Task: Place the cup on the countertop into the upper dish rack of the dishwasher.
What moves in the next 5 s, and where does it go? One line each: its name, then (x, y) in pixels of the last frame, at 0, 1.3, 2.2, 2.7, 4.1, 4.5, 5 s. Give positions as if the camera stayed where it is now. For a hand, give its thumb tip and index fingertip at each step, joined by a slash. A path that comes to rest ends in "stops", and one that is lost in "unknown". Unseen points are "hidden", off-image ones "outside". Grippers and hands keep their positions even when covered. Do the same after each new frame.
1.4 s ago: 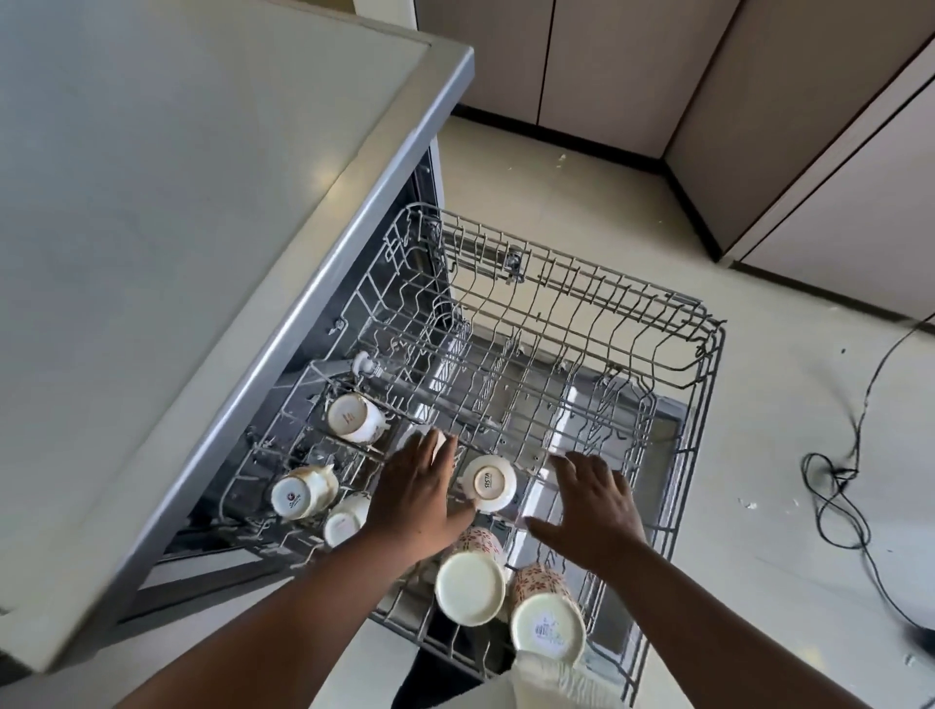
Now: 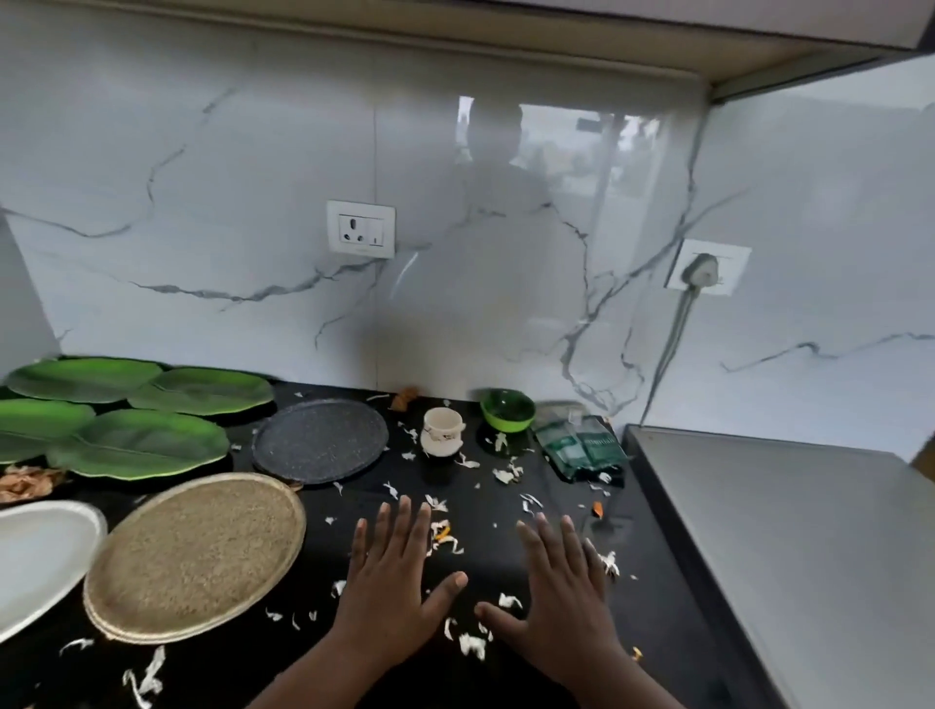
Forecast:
small white cup with black markings: (443, 431) (567, 390) (857, 656) outside outside outside outside
green bowl: (507, 409) (516, 395) (631, 501) outside outside outside outside
left hand: (458, 573)/(420, 531) (501, 395)/(479, 392) (616, 494)/(642, 505) outside outside outside outside
right hand: (477, 613)/(522, 557) (554, 411)/(563, 402) (924, 670)/(844, 636) outside outside outside outside

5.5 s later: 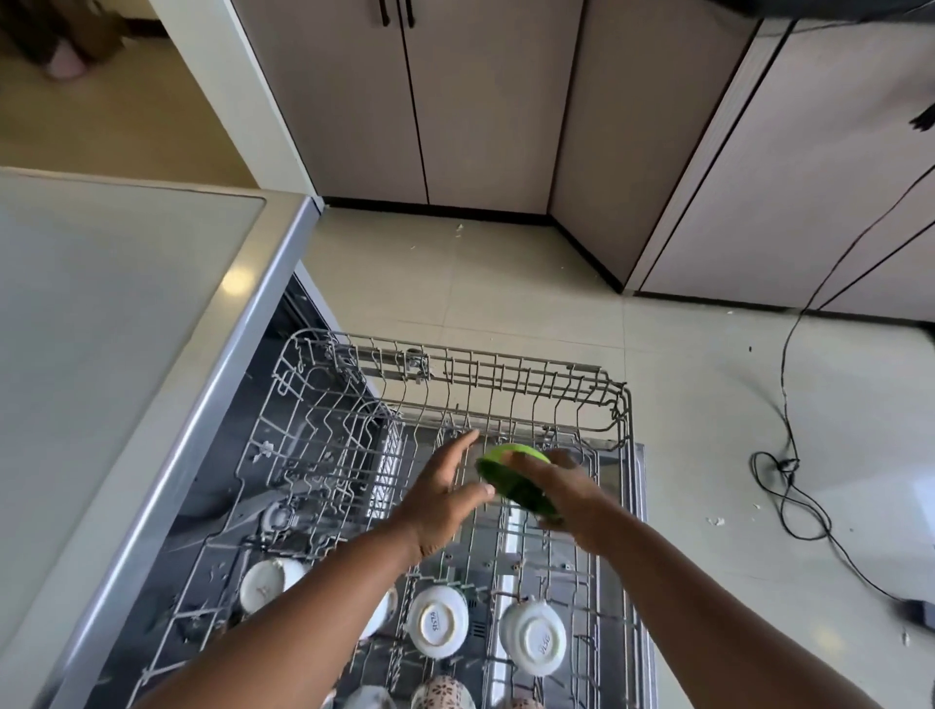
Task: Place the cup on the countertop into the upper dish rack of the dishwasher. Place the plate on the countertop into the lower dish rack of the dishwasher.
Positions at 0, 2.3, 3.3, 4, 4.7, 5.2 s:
green bowl: (519, 478) (208, 440) stops
upper wire dish rack: (424, 541) (424, 541) (410, 531) (225, 506) (160, 498) (202, 487)
left hand: (497, 487)/(485, 428) outside outside outside/(263, 700) outside/(207, 650) (557, 640)/(466, 676)
right hand: (501, 462)/(519, 468) (626, 580)/(642, 577) (566, 446)/(549, 452) (384, 387)/(348, 422) (281, 408)/(287, 431) (552, 547)/(483, 500)

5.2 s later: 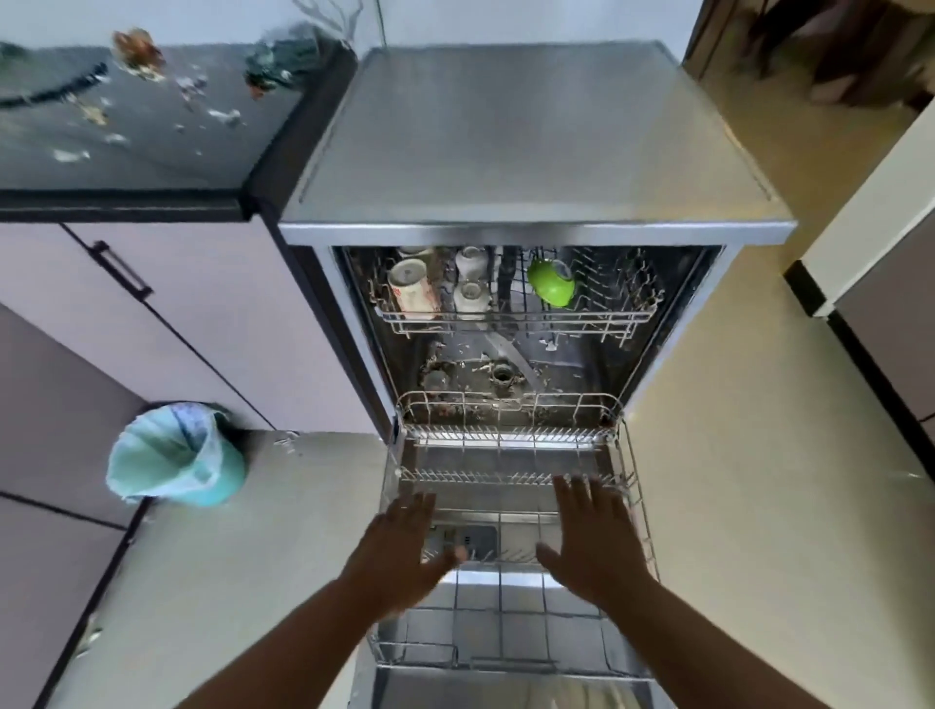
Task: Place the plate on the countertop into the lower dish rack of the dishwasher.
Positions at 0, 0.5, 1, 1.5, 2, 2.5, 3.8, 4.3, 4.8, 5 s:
tan speckled plate: hidden outside outside outside outside outside hidden outside (243, 142) (347, 214)
dark grey speckled plate: (51, 76) (51, 76) (51, 76) (51, 76) (51, 76) (51, 76) outside outside (358, 55) (527, 207)
left hand: (467, 548)/(432, 481) (245, 683)/(275, 557) outside outside outside outside unknown
right hand: (538, 558)/(563, 487) (259, 659)/(361, 537) outside outside outside outside outside outside (311, 154)/(334, 146) (463, 301)/(484, 291)

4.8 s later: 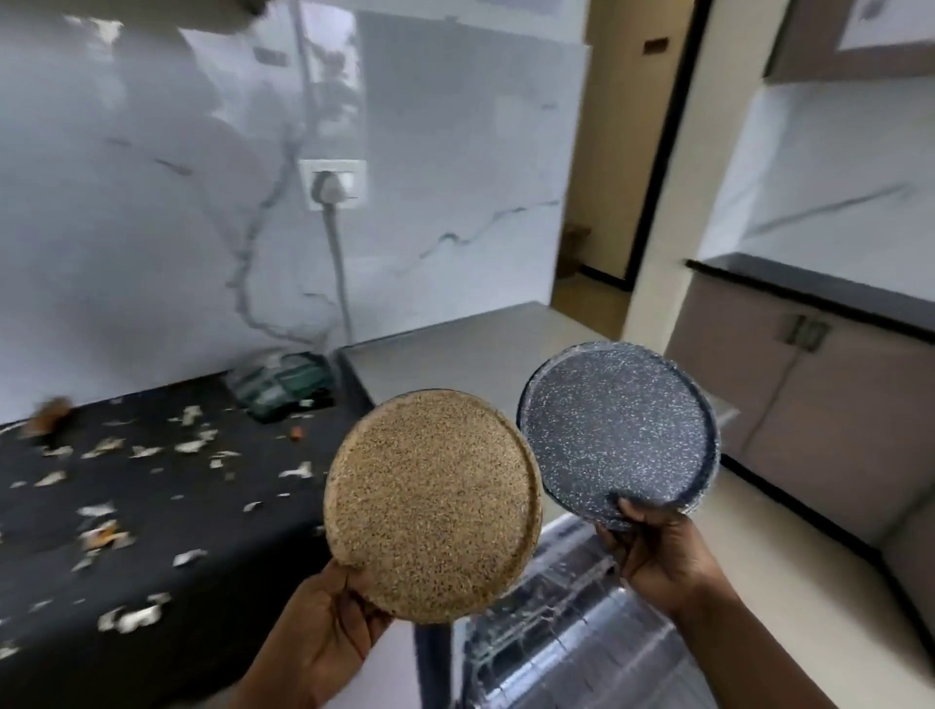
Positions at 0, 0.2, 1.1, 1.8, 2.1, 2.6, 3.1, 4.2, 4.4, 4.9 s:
tan speckled plate: (434, 504) (559, 528) (670, 639) (674, 639) (671, 642) (668, 636) (666, 630) (659, 596) stops
dark grey speckled plate: (618, 434) (776, 494) (752, 620) (680, 570) (673, 572) (675, 573) stops
left hand: (378, 580)/(392, 540) (518, 564)/(524, 545) (678, 618)/(688, 625) (650, 625)/(657, 621) (649, 628)/(656, 624) (645, 623)/(655, 618) (641, 616)/(655, 611) (631, 642)/(618, 605) (624, 653)/(605, 615) (613, 684)/(573, 648)
right hand: (614, 511)/(610, 496) (772, 570)/(773, 555) (784, 653)/(777, 653) (707, 602)/(706, 604) (704, 605)/(700, 597) (705, 609)/(702, 607) (687, 599)/(698, 604) (681, 610)/(697, 618) (684, 629)/(703, 626) outside/(645, 681)

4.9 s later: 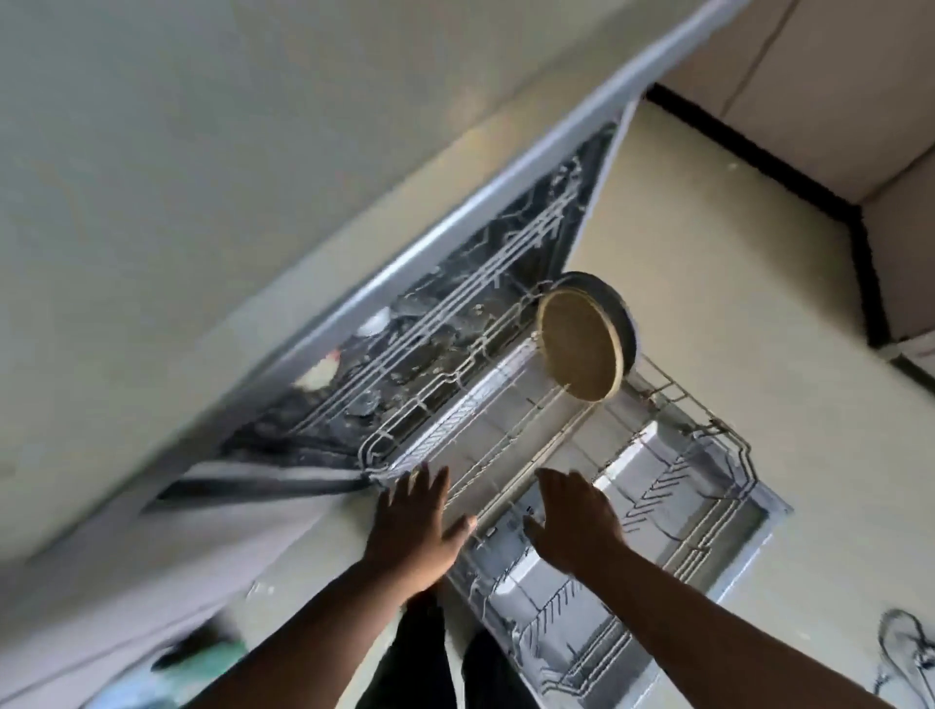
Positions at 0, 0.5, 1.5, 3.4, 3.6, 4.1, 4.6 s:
left hand: (480, 507)/(441, 455) outside unknown
right hand: (523, 509)/(537, 466) outside/(334, 675) unknown

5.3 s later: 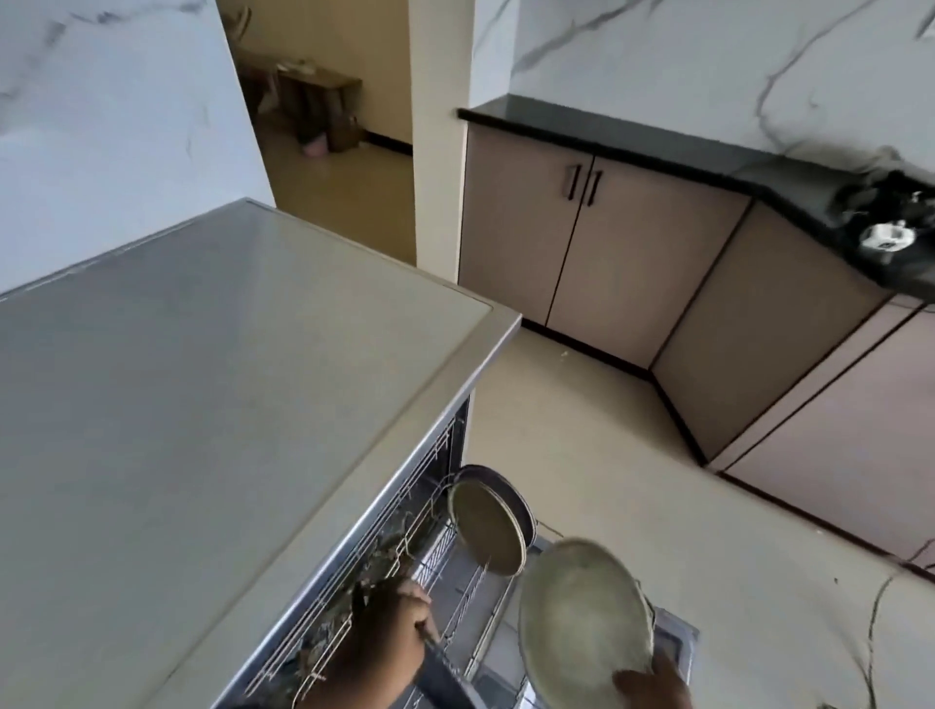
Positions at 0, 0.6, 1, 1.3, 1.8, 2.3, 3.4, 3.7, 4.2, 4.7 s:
dark grey speckled plate: (443, 675) (464, 586) (459, 587) (453, 592) (459, 539) (457, 535) (459, 560) (454, 554) (459, 567) (459, 567)
off-white plate: (586, 629) (470, 527) (463, 533) (476, 532) stops
left hand: (408, 645)/(431, 629) (433, 580)/(446, 586) (428, 587)/(441, 588) (424, 587)/(434, 585) (438, 599)/(418, 552) (439, 619)/(415, 572) (438, 649)/(420, 601) (438, 650)/(420, 602) (436, 669)/(407, 631) outside
right hand: (610, 693)/(619, 663) (501, 543)/(495, 521) (488, 549)/(487, 531) (463, 567)/(471, 551) (484, 558)/(481, 543) (479, 553)/(486, 540) (487, 576)/(489, 573) (484, 579)/(487, 576) (482, 651)/(497, 629) outside

